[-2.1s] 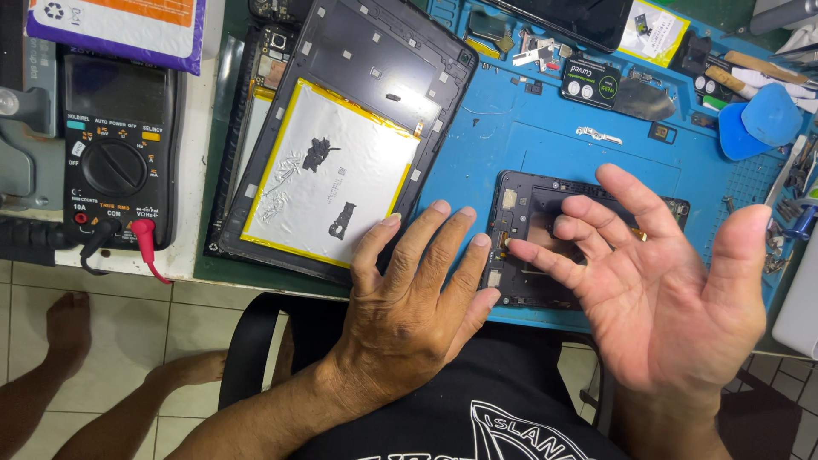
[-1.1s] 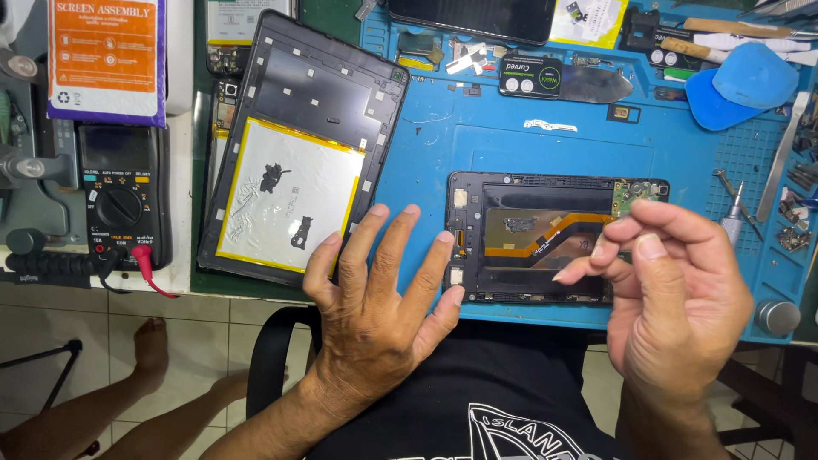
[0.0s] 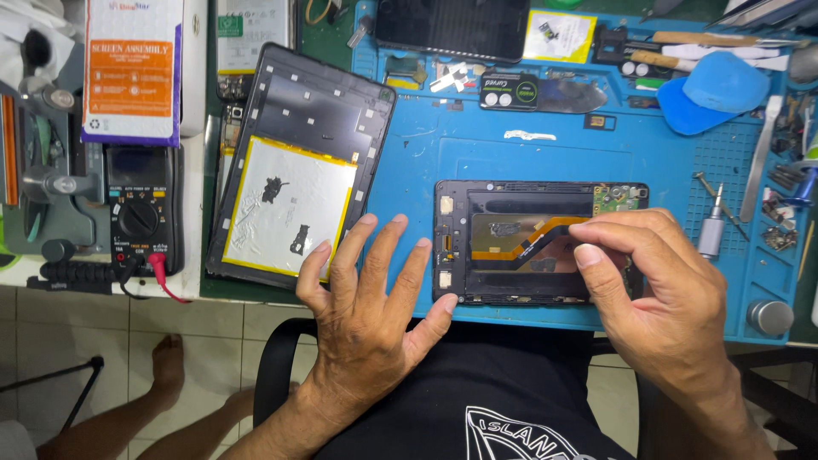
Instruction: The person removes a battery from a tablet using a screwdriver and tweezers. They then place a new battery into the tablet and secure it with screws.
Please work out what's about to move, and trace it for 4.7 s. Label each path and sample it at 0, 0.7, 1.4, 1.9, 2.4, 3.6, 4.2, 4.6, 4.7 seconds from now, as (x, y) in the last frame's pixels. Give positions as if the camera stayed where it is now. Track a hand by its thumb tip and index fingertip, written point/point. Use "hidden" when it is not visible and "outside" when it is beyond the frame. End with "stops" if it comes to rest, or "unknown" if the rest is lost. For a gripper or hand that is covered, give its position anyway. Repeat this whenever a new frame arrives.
black tablet back cover with yellow-edged battery: (302, 171) (302, 171) (302, 171) (302, 171) (302, 171) (192, 146) (221, 174) (315, 169) (320, 165)
curved metal tweezers: hidden hidden hidden hidden hidden (313, 210) (334, 193) (564, 183) (569, 176)
left hand: (452, 292)/(422, 246) (451, 248)/(443, 221) (431, 254)/(418, 234) (208, 213)/(198, 206) (206, 203)/(219, 206) (45, 202)/(82, 223) (102, 237)/(130, 258) (223, 220)/(236, 223) (230, 219)/(241, 224)
right hand: (586, 245)/(581, 231) outside (600, 98)/(592, 79) (426, 153)/(426, 154) (388, 152)/(395, 171) (350, 140)/(371, 173) (323, 141)/(352, 155) (538, 141)/(547, 137) (561, 171)/(567, 146)

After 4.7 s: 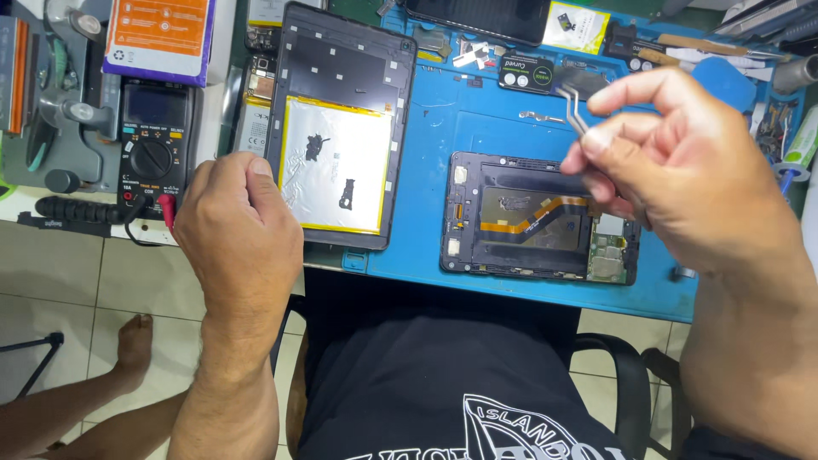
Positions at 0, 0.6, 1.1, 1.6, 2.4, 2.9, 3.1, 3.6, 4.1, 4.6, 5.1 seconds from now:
curved metal tweezers: (592, 143) (588, 212) (562, 155) (525, 139) (527, 143) (525, 143) (523, 140) (521, 136) (528, 136) (554, 136) (682, 183)
left hand: (252, 167)/(261, 174) (270, 165)/(267, 167) (489, 184)/(480, 192) (462, 225)/(440, 204) (471, 248)/(439, 218) (469, 248)/(438, 216) (470, 247)/(439, 215) (471, 246)/(439, 216) (470, 245)/(439, 215) (465, 243)/(456, 208) (466, 245)/(443, 214)
right hand: (583, 140)/(589, 118) (582, 225)/(578, 190) (534, 173)/(562, 108) (510, 151)/(512, 135) (509, 161)/(512, 149) (508, 158)/(512, 148) (507, 157)/(511, 149) (502, 154)/(507, 151) (513, 153)/(515, 144) (539, 151)/(539, 136) (680, 178)/(675, 165)

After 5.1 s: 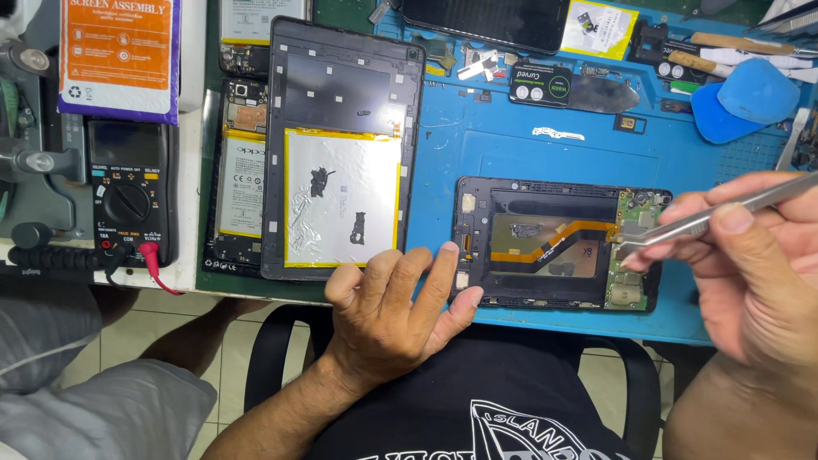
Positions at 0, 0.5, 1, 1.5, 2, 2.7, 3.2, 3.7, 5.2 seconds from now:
curved metal tweezers: (718, 215) (792, 205) (694, 170) (587, 132) (670, 174) (690, 165) stops
silver precision screwdriver: (729, 241) (729, 241) (729, 241) (735, 257) (780, 294) (810, 289) (539, 162) (513, 171) (516, 161)
left hand: (476, 284)/(451, 251) (477, 294)/(447, 260) (528, 303)/(529, 280) (478, 129)/(487, 148) (595, 159)/(599, 165) (495, 254)/(481, 225) (485, 307)/(439, 246) (484, 303)/(440, 246) (452, 183)/(446, 197)
right hand: (717, 212)/(710, 193) (815, 202)/(788, 180) (572, 288)/(565, 269) (700, 264)/(757, 242) (775, 317)/(799, 287) (744, 279)/(794, 259) (510, 169)/(536, 122) (489, 177)/(498, 148) (502, 178)/(504, 163)

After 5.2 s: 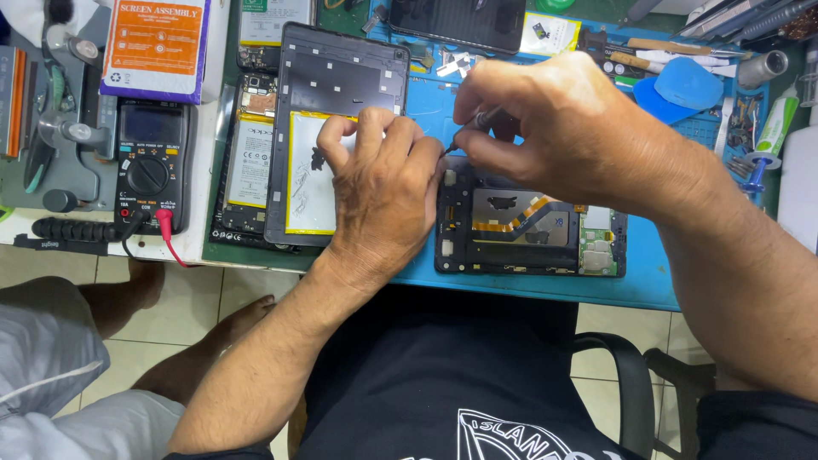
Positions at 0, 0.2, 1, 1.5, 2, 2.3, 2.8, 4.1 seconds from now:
silver precision screwdriver: (483, 123) (535, 93) (506, 162) (493, 174) (483, 179) (477, 183) (466, 189) (513, 180)
left hand: (433, 152)/(428, 163) (427, 135)/(430, 154) (441, 144)/(436, 150) (429, 176)/(445, 158) (410, 190)/(432, 167) (423, 203)/(424, 179) (431, 207)/(426, 202) (435, 197)/(430, 207)
right hand: (472, 137)/(473, 122) (505, 112)/(517, 102) (478, 169)/(492, 166) (468, 183)/(480, 176) (441, 208)/(450, 193) (444, 214)/(450, 193) (457, 198)/(457, 189) (498, 200)/(522, 120)

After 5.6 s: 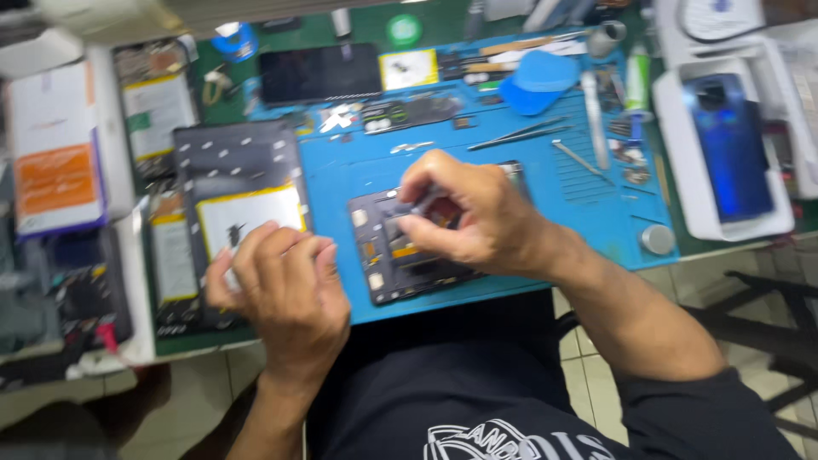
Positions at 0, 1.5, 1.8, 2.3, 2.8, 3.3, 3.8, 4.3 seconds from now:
silver precision screwdriver: (419, 208) hidden hidden (371, 235) (396, 211) (440, 171) (407, 232) (399, 247)
left hand: (319, 244)/(318, 249) (297, 250)/(302, 252) (294, 251)/(301, 254) (304, 250)/(312, 257) (335, 245)/(338, 251) (324, 149)/(336, 162) (331, 152)/(339, 160) (314, 250)/(337, 240)
right hand: (396, 229)/(404, 206) (346, 265)/(346, 252) (345, 265)/(338, 248) (362, 252)/(362, 244) (386, 224)/(387, 208) (420, 179)/(430, 165) (392, 244)/(395, 232) (377, 264)/(388, 254)

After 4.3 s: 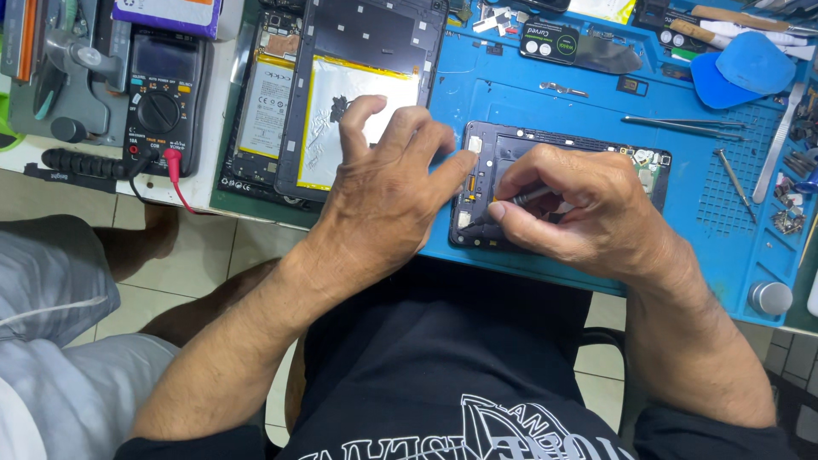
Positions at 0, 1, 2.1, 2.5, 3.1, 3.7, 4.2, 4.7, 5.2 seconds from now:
silver precision screwdriver: (527, 197) (570, 142) (593, 110) (616, 112) (589, 111) (557, 104) (568, 103) (608, 71) (590, 67)
left hand: (430, 164)/(457, 163) (473, 246)/(451, 181) (472, 237)/(456, 178) (472, 237)/(455, 179) (472, 236)/(457, 180) (473, 243)/(454, 182) (483, 253)/(456, 184) (467, 200)/(457, 152) (478, 116)/(519, 88)
right hand: (492, 206)/(509, 200) (541, 138)/(560, 140) (566, 102)/(580, 106) (587, 99)/(602, 104) (551, 95)/(583, 109) (534, 116)/(549, 92) (549, 127)/(549, 92) (583, 79)/(592, 67) (564, 75)/(578, 62)

